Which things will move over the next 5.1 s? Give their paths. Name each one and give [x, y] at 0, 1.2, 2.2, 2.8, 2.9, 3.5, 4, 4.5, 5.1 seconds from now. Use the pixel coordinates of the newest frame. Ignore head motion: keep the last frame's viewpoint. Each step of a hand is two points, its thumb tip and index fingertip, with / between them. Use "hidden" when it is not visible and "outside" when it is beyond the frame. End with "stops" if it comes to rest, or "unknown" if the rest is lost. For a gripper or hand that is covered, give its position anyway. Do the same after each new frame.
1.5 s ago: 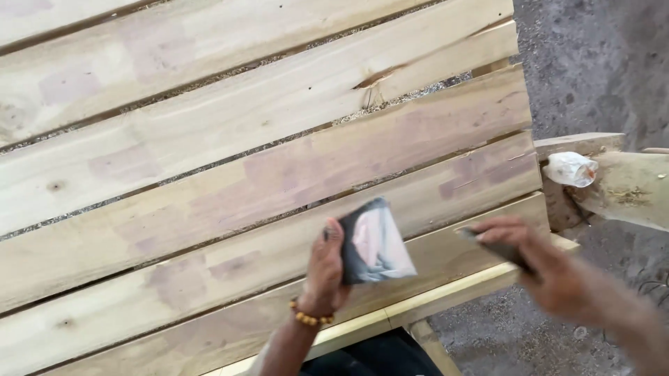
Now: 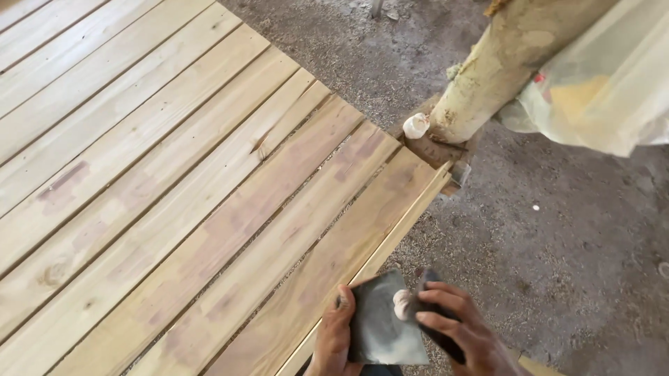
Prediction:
square dark metal putty scraper: [385, 322] [388, 197] [366, 220] [372, 214] [376, 214] [419, 188] [388, 220] [419, 192] [253, 220]
square dark metal putty scraper: [434, 313] [466, 178] [467, 178] [465, 183] [470, 180] [468, 202] [472, 175] [463, 187] [291, 185]
left hand: [340, 283]/[374, 280] [361, 171]/[380, 186] [340, 195]/[362, 208] [341, 195]/[367, 210] [344, 192]/[370, 206] [387, 170]/[413, 175] [361, 193]/[384, 203] [377, 176]/[400, 172] [228, 187]/[254, 187]
right hand: [429, 336]/[423, 318] [482, 198]/[451, 183] [472, 198]/[449, 177] [467, 194]/[455, 184] [469, 187]/[460, 179] [468, 200]/[457, 187] [481, 182]/[467, 169] [464, 201]/[460, 181] [318, 199]/[276, 193]

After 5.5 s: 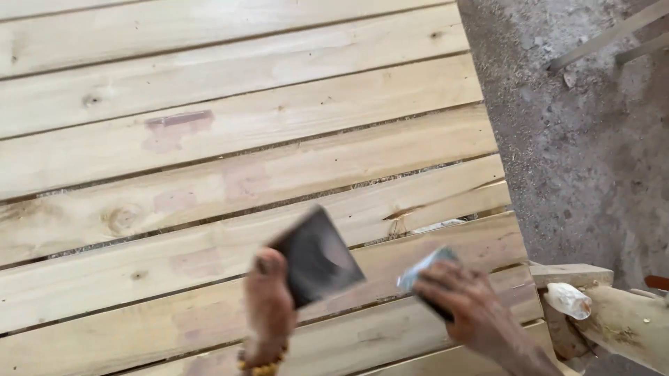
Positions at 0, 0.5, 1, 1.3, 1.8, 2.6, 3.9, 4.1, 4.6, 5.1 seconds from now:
square dark metal putty scraper: [317, 259] [328, 235] [329, 246] [345, 252] [395, 249] [358, 206] [389, 260] [391, 258] [334, 233] [326, 244]
square dark metal putty scraper: [433, 280] [427, 227] [416, 216] [424, 225] [437, 248] [435, 208] [454, 248] [440, 251] [425, 228] [441, 240]
left hand: [288, 249]/[301, 256] [289, 217]/[311, 212] [291, 228]/[316, 226] [303, 237]/[332, 236] [357, 218]/[383, 216] [328, 189]/[343, 186] [358, 233]/[379, 241] [370, 233]/[379, 244] [300, 220]/[321, 217] [287, 225]/[311, 227]
right hand: [436, 304]/[413, 284] [436, 246]/[412, 221] [419, 243]/[399, 214] [429, 251]/[406, 223] [448, 266]/[429, 242] [437, 232]/[423, 207] [462, 283]/[440, 252] [460, 286]/[424, 254] [434, 256]/[406, 226] [436, 245]/[424, 224]

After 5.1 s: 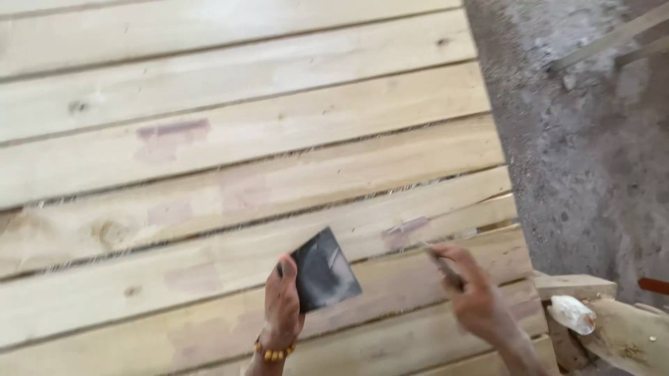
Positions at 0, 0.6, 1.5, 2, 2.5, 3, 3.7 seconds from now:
square dark metal putty scraper: [322, 272] [302, 282] [305, 286] [303, 294] [309, 302] [317, 310] [380, 312]
square dark metal putty scraper: [444, 268] [395, 266] [393, 270] [413, 252] [437, 275] [410, 269] [415, 338]
left hand: [281, 253]/[306, 252] [256, 267]/[288, 266] [263, 272]/[290, 282] [275, 279]/[287, 283] [268, 288]/[297, 290] [276, 291]/[303, 290] [349, 286]/[373, 283]
right hand: [440, 274]/[427, 251] [408, 263]/[405, 252] [407, 266]/[405, 257] [436, 244]/[433, 240] [432, 294]/[434, 261] [417, 290]/[404, 260] [419, 342]/[410, 323]

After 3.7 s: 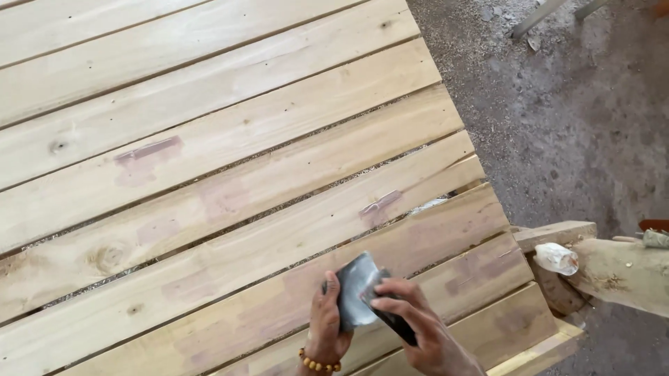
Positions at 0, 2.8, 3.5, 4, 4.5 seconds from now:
square dark metal putty scraper: [358, 291] hidden [249, 269] [261, 241] [257, 252]
square dark metal putty scraper: [389, 308] [407, 67] [292, 117] [271, 234] [324, 227]
right hand: [396, 313]/[381, 294] [417, 84]/[386, 76] [306, 125]/[287, 114] [273, 248]/[253, 218] [346, 245]/[303, 230]

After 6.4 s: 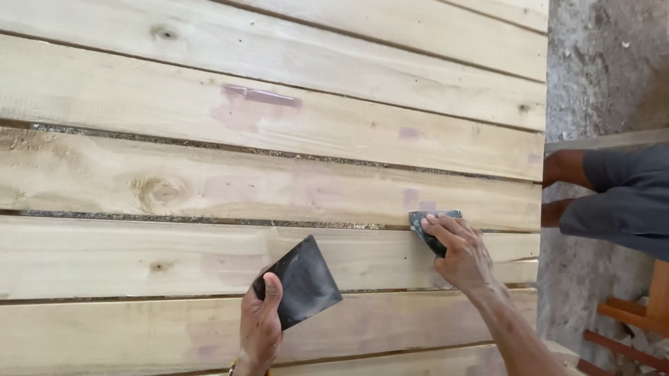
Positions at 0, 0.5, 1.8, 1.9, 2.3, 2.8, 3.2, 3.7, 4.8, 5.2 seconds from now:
square dark metal putty scraper: [302, 283] [358, 310] outside outside outside outside outside [287, 344] [256, 338] outside
square dark metal putty scraper: [434, 230] [422, 259] outside outside outside outside outside outside [403, 265] outside
left hand: [270, 276]/[292, 267] [313, 284]/[343, 276] outside outside outside outside outside [261, 337]/[268, 318] [207, 326]/[245, 310] outside
right hand: [449, 248]/[430, 222] [421, 271]/[408, 236] outside outside outside outside outside outside [419, 281]/[403, 251] outside

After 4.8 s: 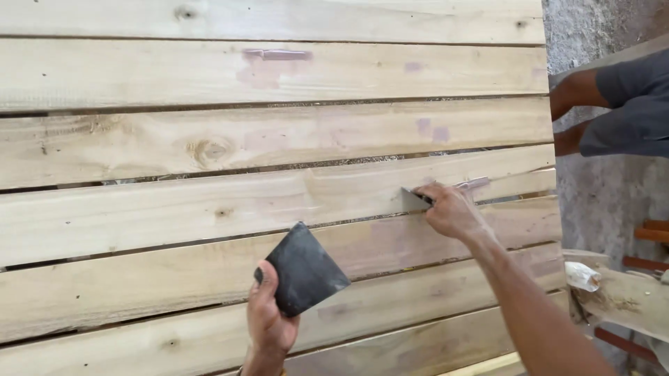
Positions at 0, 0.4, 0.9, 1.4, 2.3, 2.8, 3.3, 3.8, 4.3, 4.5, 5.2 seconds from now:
square dark metal putty scraper: [305, 270] [364, 332] outside outside outside outside outside outside outside outside outside
square dark metal putty scraper: [420, 196] [402, 354] [387, 372] outside [217, 226] [134, 239] [34, 247] [44, 307] [36, 328] [37, 353] [44, 250]
left hand: [264, 265]/[291, 251] [339, 318]/[354, 305] outside outside outside outside outside outside outside outside outside
right hand: [436, 206]/[417, 185] [402, 361]/[389, 324] [389, 368]/[371, 342] outside [227, 245]/[216, 220] [144, 253]/[127, 230] [45, 266]/[29, 251] [51, 316]/[38, 299] [55, 342]/[32, 317] [56, 343]/[39, 324] [53, 256]/[42, 244]

